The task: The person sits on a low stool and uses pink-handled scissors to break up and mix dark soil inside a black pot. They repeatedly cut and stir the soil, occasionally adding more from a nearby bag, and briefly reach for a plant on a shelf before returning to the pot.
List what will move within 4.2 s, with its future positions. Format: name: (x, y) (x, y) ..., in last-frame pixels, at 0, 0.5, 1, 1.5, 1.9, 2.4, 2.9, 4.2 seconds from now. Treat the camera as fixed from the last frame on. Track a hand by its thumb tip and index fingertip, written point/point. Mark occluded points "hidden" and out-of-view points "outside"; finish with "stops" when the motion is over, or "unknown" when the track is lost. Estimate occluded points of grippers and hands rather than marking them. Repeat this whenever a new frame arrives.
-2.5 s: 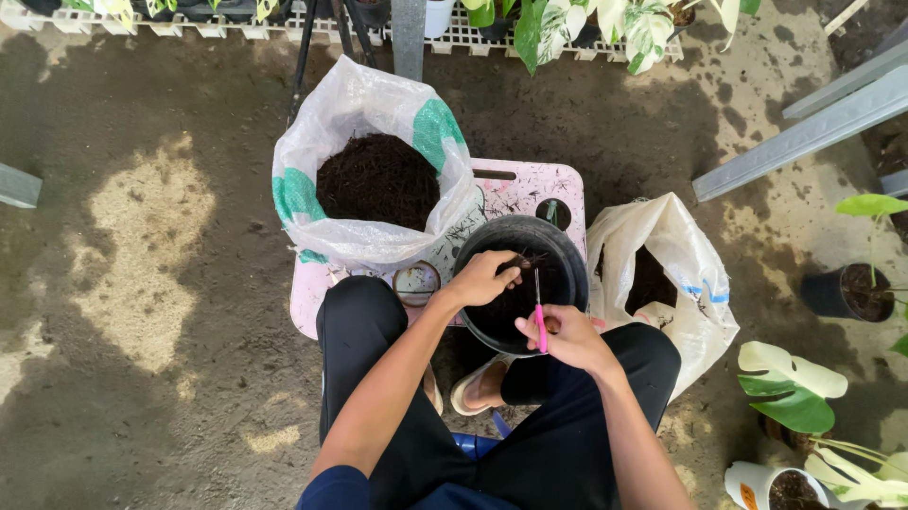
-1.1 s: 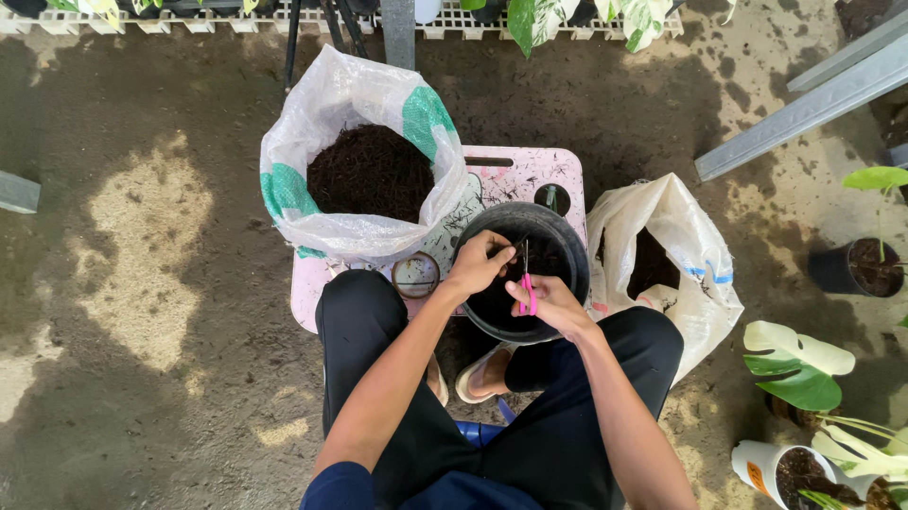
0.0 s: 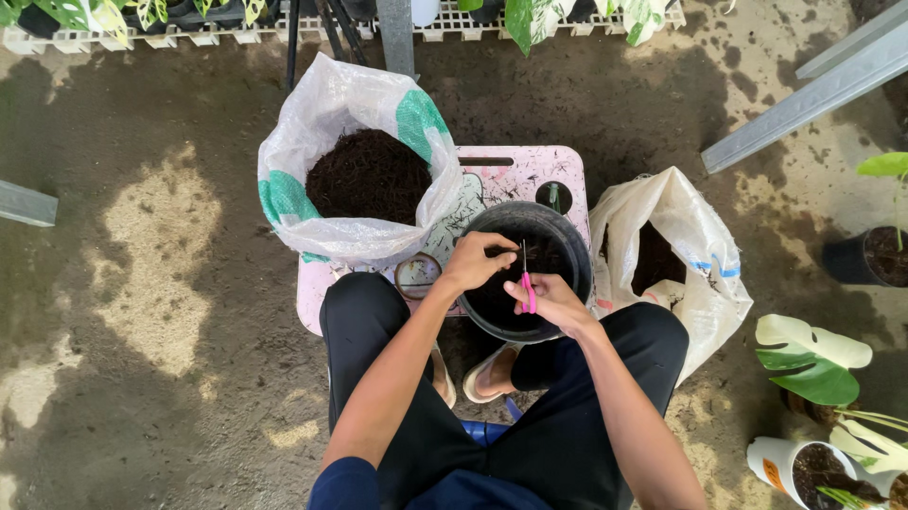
left hand: (512, 258)/(513, 248) (508, 253)/(509, 243) (508, 260)/(511, 251) (511, 252)/(513, 241) (515, 256)/(514, 247) (511, 261)/(511, 255) (503, 249)/(508, 233) (506, 253)/(505, 231)

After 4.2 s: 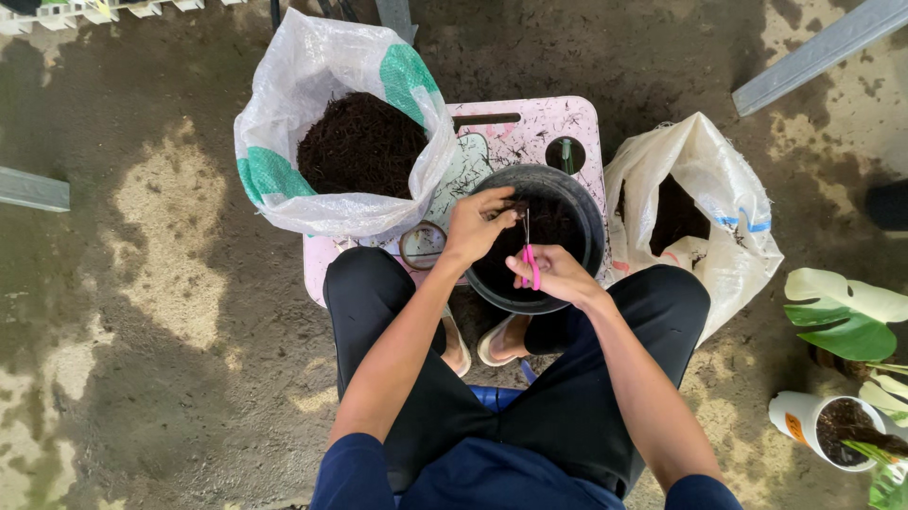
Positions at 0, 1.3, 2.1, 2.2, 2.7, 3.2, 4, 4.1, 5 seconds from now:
pink-handled scissors: (529, 254) (526, 255) (532, 259) (528, 256) (522, 249) (597, 235) (535, 264) (534, 261) (533, 252)
left hand: (514, 216)/(512, 191) (511, 226)/(512, 212) (505, 202)/(507, 192) (505, 205)/(508, 196) (511, 211)/(510, 201) (488, 241)/(496, 218) (502, 218)/(505, 198) (504, 216)/(511, 203) (520, 228)/(521, 219)
right hand: (509, 261)/(515, 270) (508, 264)/(515, 271) (516, 261)/(519, 274) (509, 262)/(516, 276) (503, 257)/(512, 270) (598, 223)/(569, 232) (517, 273)/(522, 282) (515, 268)/(520, 280) (515, 263)/(521, 268)

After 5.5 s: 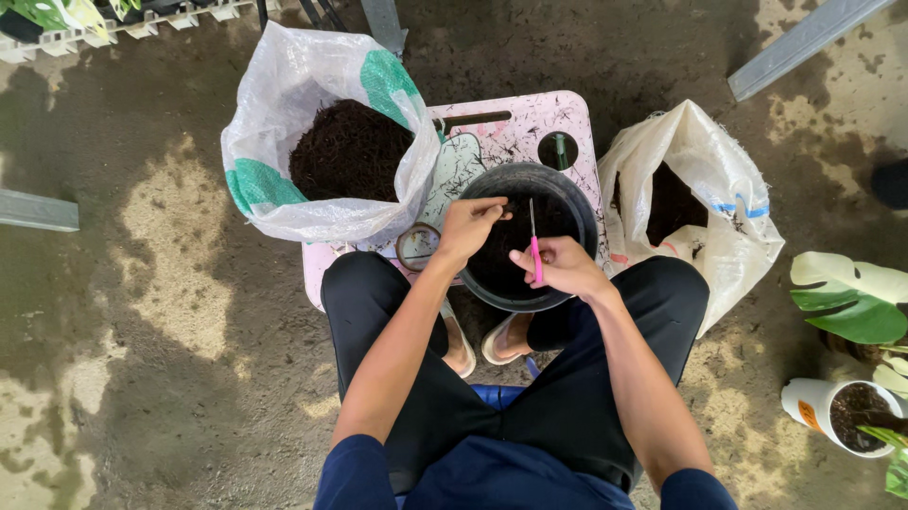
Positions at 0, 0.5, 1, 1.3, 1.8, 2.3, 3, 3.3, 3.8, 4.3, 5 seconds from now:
pink-handled scissors: (535, 245) (527, 249) (534, 245) (588, 230) (533, 263) (528, 251) (527, 253) (525, 255) (523, 256) (524, 253) (531, 252)
left hand: (503, 209)/(506, 201) (515, 220)/(516, 211) (502, 214)/(506, 203) (496, 247)/(500, 229) (496, 225)/(493, 220) (503, 222)/(501, 215) (499, 217)/(494, 210) (503, 217)/(503, 213) (507, 225)/(508, 224) (506, 234)/(508, 229) (502, 223)/(505, 217)
right hand: (514, 255)/(522, 267) (509, 258)/(519, 269) (515, 254)/(526, 265) (585, 219)/(563, 239) (513, 272)/(532, 289) (509, 259)/(515, 270) stops

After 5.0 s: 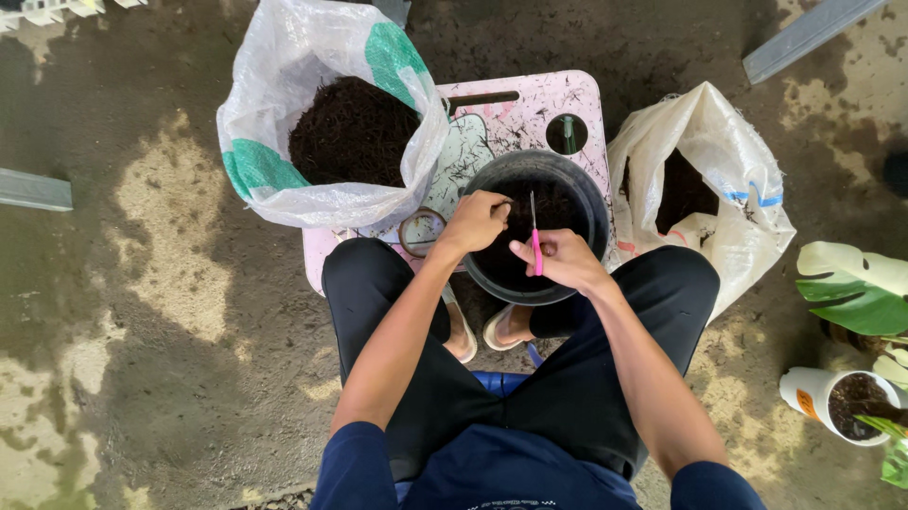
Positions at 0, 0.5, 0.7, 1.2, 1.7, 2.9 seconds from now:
pink-handled scissors: (535, 238) (533, 236) (532, 243) (533, 235) (534, 237) (584, 206)
left hand: (505, 208)/(509, 202) (521, 206)/(520, 205) (516, 206)/(515, 203) (517, 210)/(518, 206) (510, 211)/(510, 206) (554, 222)/(560, 208)
right hand: (512, 250)/(525, 260) (513, 250)/(522, 256) (514, 253)/(529, 262) (514, 252)/(524, 257) (517, 248)/(524, 254) (588, 210)/(565, 209)

